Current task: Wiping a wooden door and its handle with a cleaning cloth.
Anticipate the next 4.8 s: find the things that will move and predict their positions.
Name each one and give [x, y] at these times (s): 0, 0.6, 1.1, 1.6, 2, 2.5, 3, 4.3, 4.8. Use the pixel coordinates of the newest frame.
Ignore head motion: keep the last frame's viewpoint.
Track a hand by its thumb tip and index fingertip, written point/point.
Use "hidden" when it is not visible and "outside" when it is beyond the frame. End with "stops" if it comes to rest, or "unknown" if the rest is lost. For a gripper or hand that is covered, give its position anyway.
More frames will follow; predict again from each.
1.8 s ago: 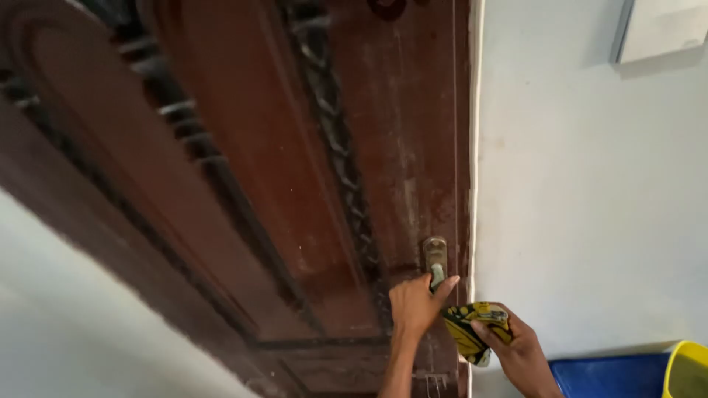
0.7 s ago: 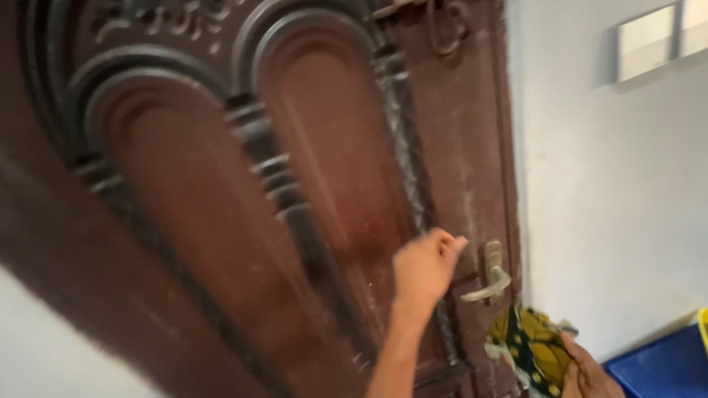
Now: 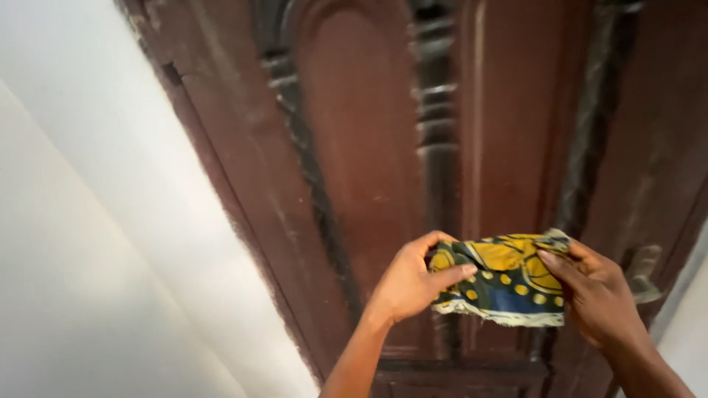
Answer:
yellow and blue patterned cloth: [501, 279] [319, 153] [309, 145] [308, 144] [287, 81] [301, 177] [272, 129] [230, 99] [226, 108]
left hand: [470, 267]/[463, 251] [306, 176]/[309, 137] [259, 116]/[255, 94] [256, 116]/[246, 88] [255, 114]/[246, 88] [248, 121]/[246, 98] [204, 129]/[216, 98] [188, 130]/[209, 113] [198, 127]/[215, 116]
right hand: [550, 250]/[534, 244] [337, 175]/[317, 145] [300, 171]/[294, 142] [302, 176]/[288, 148] [288, 117]/[269, 81] [302, 192]/[288, 172] [279, 151]/[261, 125] [234, 104]/[234, 85] [234, 117]/[229, 98]

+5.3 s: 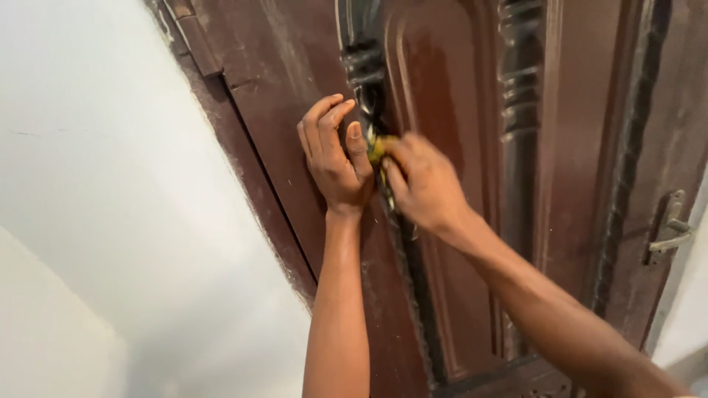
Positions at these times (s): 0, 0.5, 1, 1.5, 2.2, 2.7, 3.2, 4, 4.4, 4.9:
yellow and blue patterned cloth: [379, 155] [363, 116] [354, 75] [344, 74] [347, 41] [390, 193] [364, 96] [390, 170] [391, 216] [397, 245]
left hand: [353, 122]/[348, 103] [351, 122]/[343, 101] [352, 124]/[345, 108] [354, 126]/[346, 118] [364, 120]/[360, 115] [356, 118]/[359, 102] [354, 120]/[350, 98] [371, 119]/[357, 110] [377, 127]/[358, 116] [378, 119]/[370, 135]
right hand: [389, 152]/[386, 131] [374, 130]/[378, 107] [371, 97]/[361, 65] [363, 92]/[357, 72] [376, 62]/[366, 44] [393, 206]/[385, 187] [367, 136]/[362, 106] [396, 191]/[383, 162] [411, 231]/[390, 208] [411, 272]/[401, 241]

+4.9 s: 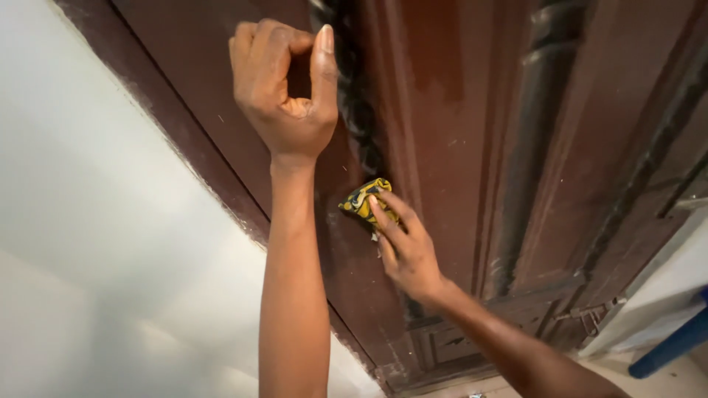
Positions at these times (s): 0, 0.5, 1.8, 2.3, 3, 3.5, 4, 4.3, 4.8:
yellow and blue patterned cloth: [366, 201] [384, 178] [367, 164] [416, 236] [355, 199] [337, 199] [288, 102] [326, 176] [291, 56]
left hand: [326, 30]/[315, 57] [369, 172]/[375, 156] [357, 183]/[359, 159] [387, 249]/[385, 225] [334, 210]/[328, 195] [327, 223]/[333, 207] [288, 159]/[296, 115] [321, 221]/[328, 186] [287, 133]/[289, 63]
right hand: [382, 231]/[370, 199] [385, 207]/[368, 176] [386, 185]/[369, 150] [427, 235]/[416, 207] [376, 234]/[358, 205] [361, 232]/[352, 199] [338, 150]/[308, 103] [361, 204]/[341, 174] [334, 95]/[304, 54]

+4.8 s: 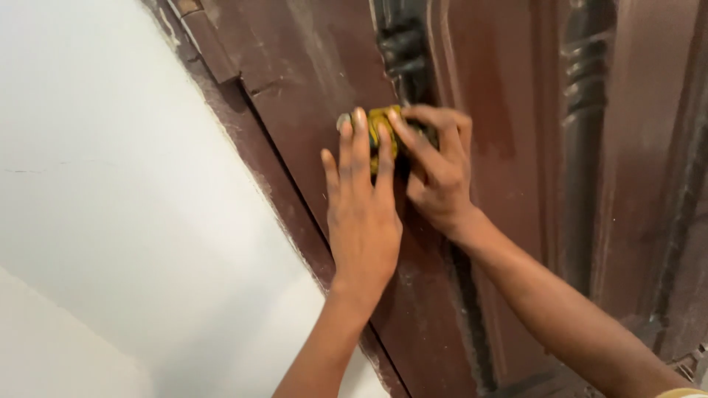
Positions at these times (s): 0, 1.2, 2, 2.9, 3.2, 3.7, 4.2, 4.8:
yellow and blue patterned cloth: [382, 130] [376, 147] [346, 128] [362, 110] [328, 120] [355, 89] [365, 70] [305, 115]
left hand: [376, 191]/[383, 135] [390, 203]/[376, 157] [353, 187]/[345, 137] [356, 180]/[363, 119] [340, 178]/[332, 129] [368, 143]/[349, 96] [380, 132]/[365, 85] [320, 167]/[315, 118]
right hand: [413, 156]/[396, 127] [398, 168]/[387, 142] [364, 147]/[352, 124] [380, 123]/[369, 98] [360, 131]/[336, 110] [372, 115]/[359, 86] [374, 99]/[369, 70] [356, 121]/[327, 98]

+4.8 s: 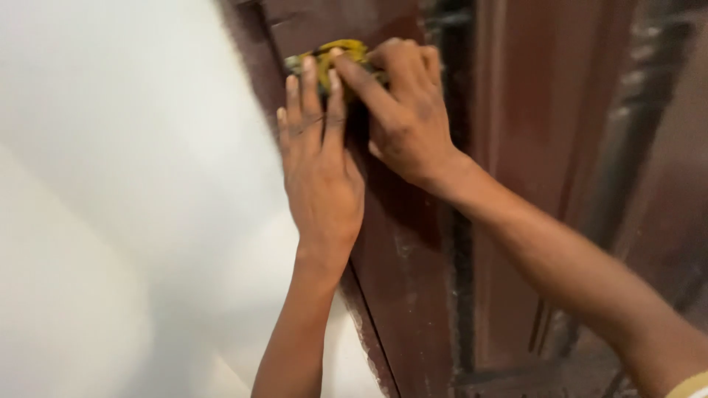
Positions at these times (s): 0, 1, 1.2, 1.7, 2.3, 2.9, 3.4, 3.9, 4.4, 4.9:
yellow and blue patterned cloth: [332, 64] [356, 136] [359, 93] [366, 76] [339, 140] [344, 162] [343, 158] [352, 127] [372, 123] [404, 136]
left hand: [339, 125]/[342, 69] [361, 191]/[354, 143] [365, 159]/[360, 108] [359, 145]/[367, 89] [345, 193]/[341, 148] [352, 207]/[338, 160] [354, 203]/[343, 164] [364, 176]/[357, 130] [378, 181]/[374, 133] [414, 196]/[402, 148]
right hand: [386, 80]/[358, 47] [382, 142]/[358, 122] [385, 120]/[361, 92] [401, 118]/[375, 83] [372, 160]/[345, 134] [365, 175]/[346, 149] [376, 173]/[349, 149] [377, 165]/[363, 123] [397, 159]/[380, 122] [422, 167]/[414, 126]

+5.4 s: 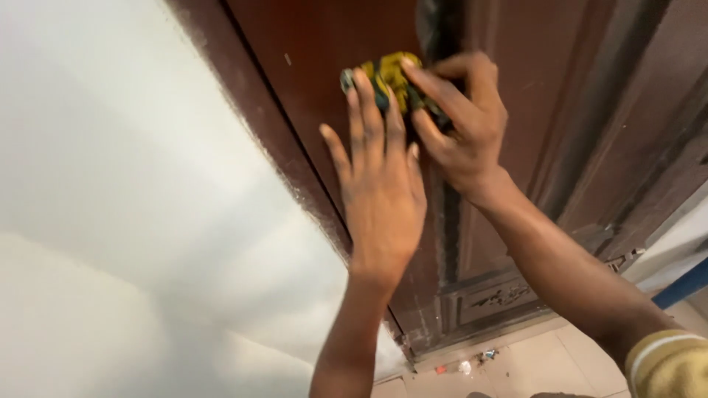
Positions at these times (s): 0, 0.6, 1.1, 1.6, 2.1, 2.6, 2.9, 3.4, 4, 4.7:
yellow and blue patterned cloth: [391, 82] [357, 96] [341, 101] [322, 111] [342, 177] [352, 171] [355, 152] [381, 184] [401, 192] [441, 248]
left hand: [419, 152]/[389, 99] [386, 165]/[357, 115] [370, 166]/[338, 116] [351, 176]/[318, 124] [363, 224]/[341, 184] [372, 219]/[352, 178] [379, 207]/[354, 162] [396, 229]/[379, 189] [413, 236]/[400, 198] [450, 271]/[433, 240]
right hand: [417, 110]/[413, 73] [383, 123]/[375, 87] [372, 130]/[357, 90] [356, 137]/[340, 104] [370, 196]/[356, 167] [382, 186]/[365, 159] [387, 172]/[372, 144] [403, 199]/[392, 172] [420, 207]/[412, 184] [460, 253]/[446, 235]

